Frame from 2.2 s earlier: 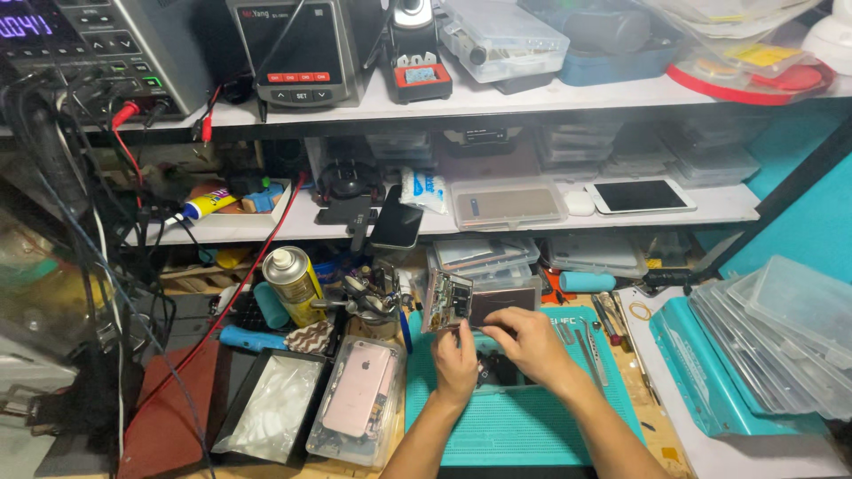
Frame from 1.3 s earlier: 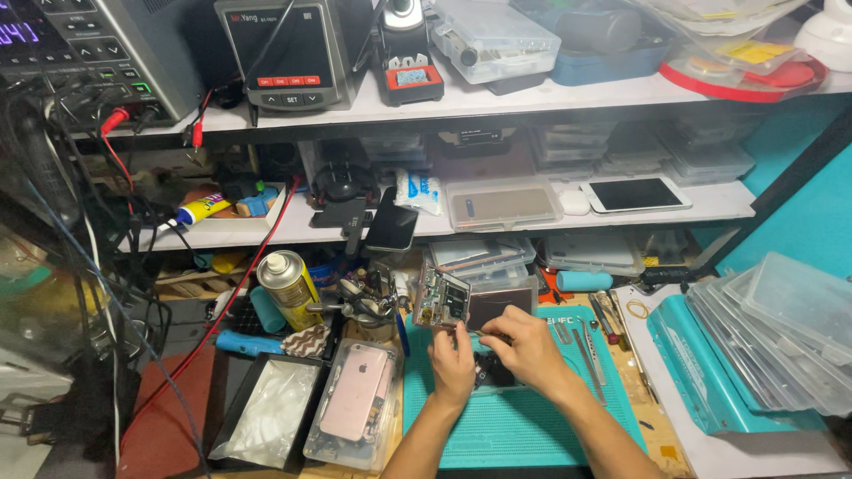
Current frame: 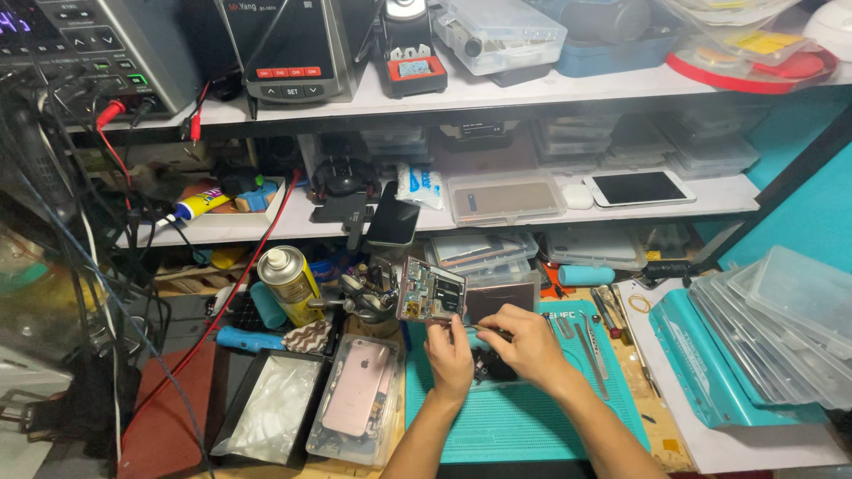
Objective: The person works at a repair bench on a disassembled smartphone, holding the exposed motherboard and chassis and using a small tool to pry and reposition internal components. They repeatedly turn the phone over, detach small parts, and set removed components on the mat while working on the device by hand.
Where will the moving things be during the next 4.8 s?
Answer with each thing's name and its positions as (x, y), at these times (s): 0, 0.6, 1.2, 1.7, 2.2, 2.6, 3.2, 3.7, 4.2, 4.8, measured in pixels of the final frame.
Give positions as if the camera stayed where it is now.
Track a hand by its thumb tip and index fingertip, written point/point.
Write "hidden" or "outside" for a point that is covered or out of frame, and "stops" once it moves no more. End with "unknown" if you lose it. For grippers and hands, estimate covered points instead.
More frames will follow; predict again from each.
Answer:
opened smartphone chassis with exposed motherboard: (433, 293) (434, 292) (437, 296) (440, 297) (441, 297) (443, 299) (463, 306) (454, 304) (473, 321) (426, 311)
thin metal pry tool: (485, 329) (486, 328) (509, 318) (517, 305) (526, 304) (529, 304) (542, 292) (539, 293) (513, 305) (533, 343)
left hand: (458, 314)/(456, 319) (460, 313)/(456, 314) (474, 326)/(470, 317) (464, 318)/(468, 312) (463, 317)/(462, 301) (467, 319)/(467, 306) (481, 330)/(487, 324) (458, 327)/(463, 313) (464, 340)/(472, 310) (427, 326)/(424, 303)
right hand: (482, 336)/(482, 325) (484, 335)/(484, 323) (493, 325)/(485, 323) (503, 313)/(495, 309) (513, 312)/(501, 307) (516, 312)/(507, 309) (521, 300)/(517, 294) (520, 303)/(516, 291) (493, 316)/(487, 307) (526, 363)/(530, 345)

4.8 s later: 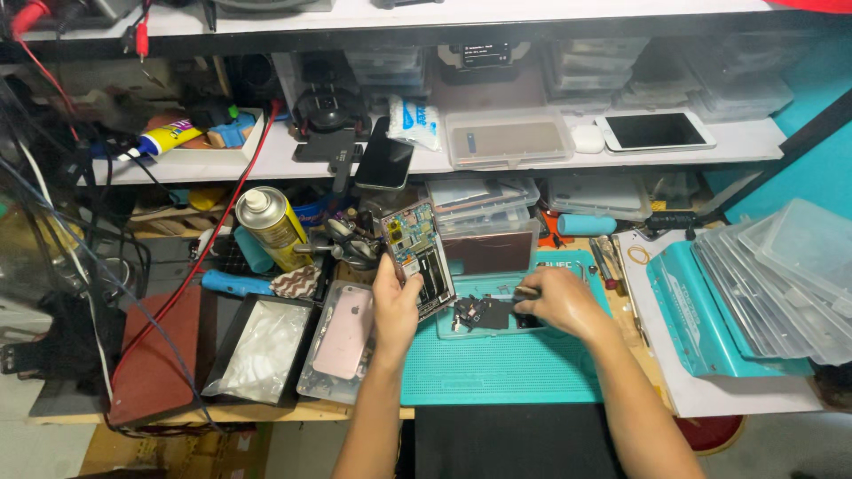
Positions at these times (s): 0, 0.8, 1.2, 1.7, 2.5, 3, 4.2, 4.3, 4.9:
opened smartphone chassis with exposed motherboard: (419, 258) (427, 233) (423, 237) (447, 255) (471, 260) (484, 277) stops
thin metal pry tool: (527, 291) hidden hidden (553, 248) (545, 257) (557, 239) (542, 241) stops
small black motherboard cover plate: (469, 311) (469, 308) (499, 265) (513, 248) (495, 259) (504, 237) (494, 246) stops
left hand: (420, 273)/(417, 249) (426, 257)/(404, 223) (423, 259)/(388, 219) (452, 260)/(457, 243) (477, 262)/(481, 263) (478, 271)/(443, 224) (479, 270)/(460, 229) stops
right hand: (518, 311)/(524, 293) (471, 322)/(485, 292) (492, 273)/(505, 266) (526, 255)/(528, 242) (518, 263)/(513, 252) (528, 239)/(528, 227) (512, 242)/(519, 231) stops

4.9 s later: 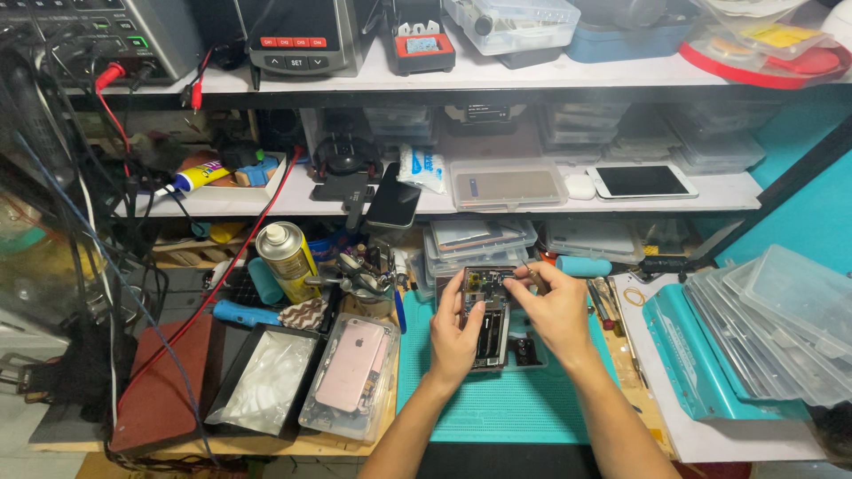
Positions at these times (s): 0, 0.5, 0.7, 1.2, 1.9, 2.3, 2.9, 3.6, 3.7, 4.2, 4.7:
right hand: (508, 281)/(516, 274) (501, 282)/(513, 273) (500, 282)/(515, 272) (499, 289)/(503, 286) (499, 291)/(502, 290) (509, 283)/(507, 284) stops

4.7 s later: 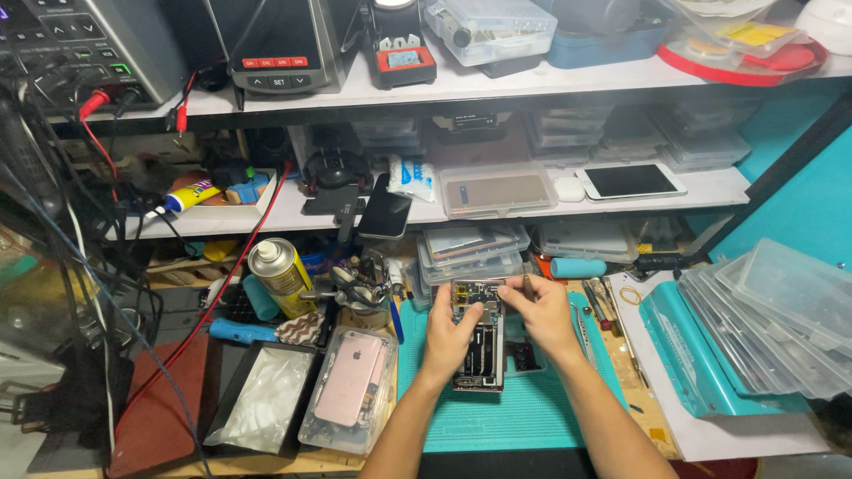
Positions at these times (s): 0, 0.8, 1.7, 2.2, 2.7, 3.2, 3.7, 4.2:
thin metal pry tool: (527, 287) (526, 284) (510, 288) (510, 289) (514, 285) (516, 285) (515, 284) (523, 279)
left hand: (480, 305)/(470, 277) (478, 287)/(475, 275) (470, 285)/(468, 279) (466, 285)/(464, 279) (469, 287)/(466, 278) (472, 289)/(468, 281) (474, 290)/(469, 281) (455, 280)/(469, 283)

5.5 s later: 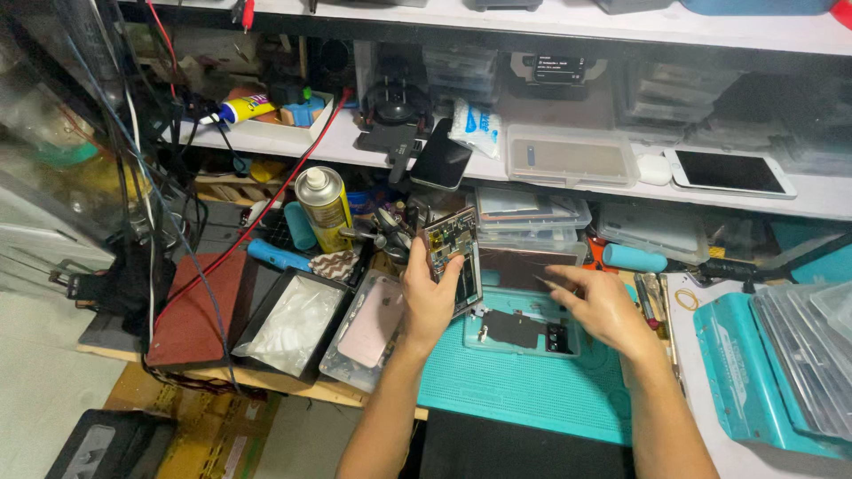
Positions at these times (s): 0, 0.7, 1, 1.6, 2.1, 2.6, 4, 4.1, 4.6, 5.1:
opened smartphone chassis with exposed motherboard: (455, 261) (458, 259) (467, 266) (502, 298) (504, 299) (503, 302) (499, 294) stops
thin metal pry tool: (552, 283) (535, 301) (557, 290) (558, 285) (559, 285) (563, 290) (551, 278) stops
small black motherboard cover plate: (453, 233) (459, 231) (466, 231) (510, 255) stops
left hand: (459, 258)/(445, 236) (460, 256)/(430, 211) (466, 259)/(470, 228) (517, 286)/(515, 268) (516, 278)/(517, 272) (514, 280)/(514, 274) (507, 271)/(506, 260) stops
right hand: (555, 296)/(552, 270) (529, 305)/(529, 298) (551, 295)/(549, 286) (547, 289)/(546, 280) (546, 289)/(545, 278) (549, 291)/(547, 280) (537, 279)/(535, 268) stops

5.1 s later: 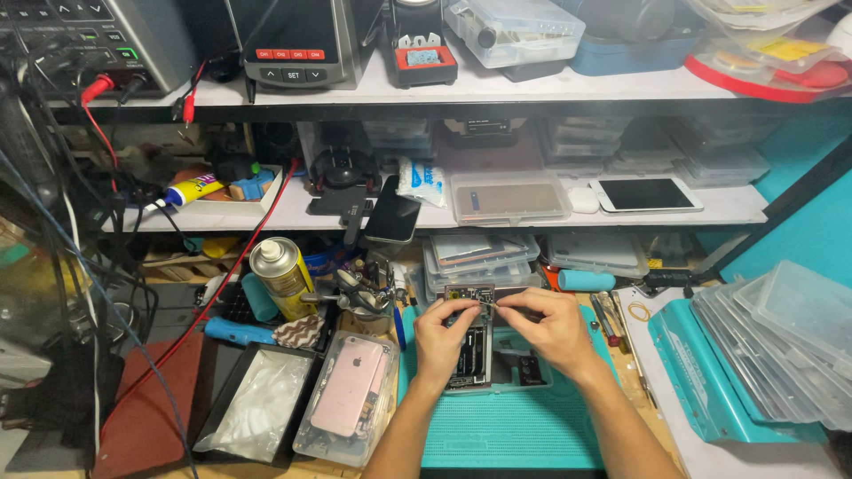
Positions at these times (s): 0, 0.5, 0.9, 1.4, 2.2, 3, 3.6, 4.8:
thin metal pry tool: (515, 309) (494, 309) hidden hidden hidden hidden hidden hidden
small black motherboard cover plate: (473, 294) (475, 290) (474, 290) (470, 292) (461, 293) stops
left hand: (475, 310)/(474, 301) (475, 309)/(475, 300) (474, 309)/(474, 301) (474, 309)/(475, 301) (467, 310)/(469, 302) (457, 306)/(457, 298) (460, 306)/(460, 295) (458, 313)/(458, 303)
right hand: (503, 312)/(500, 300) (490, 308)/(483, 296) (486, 306)/(480, 295) (479, 300)/(484, 298) (471, 312)/(476, 294) (457, 298)/(464, 295) (465, 306)/(465, 299) (466, 316)/(467, 307)

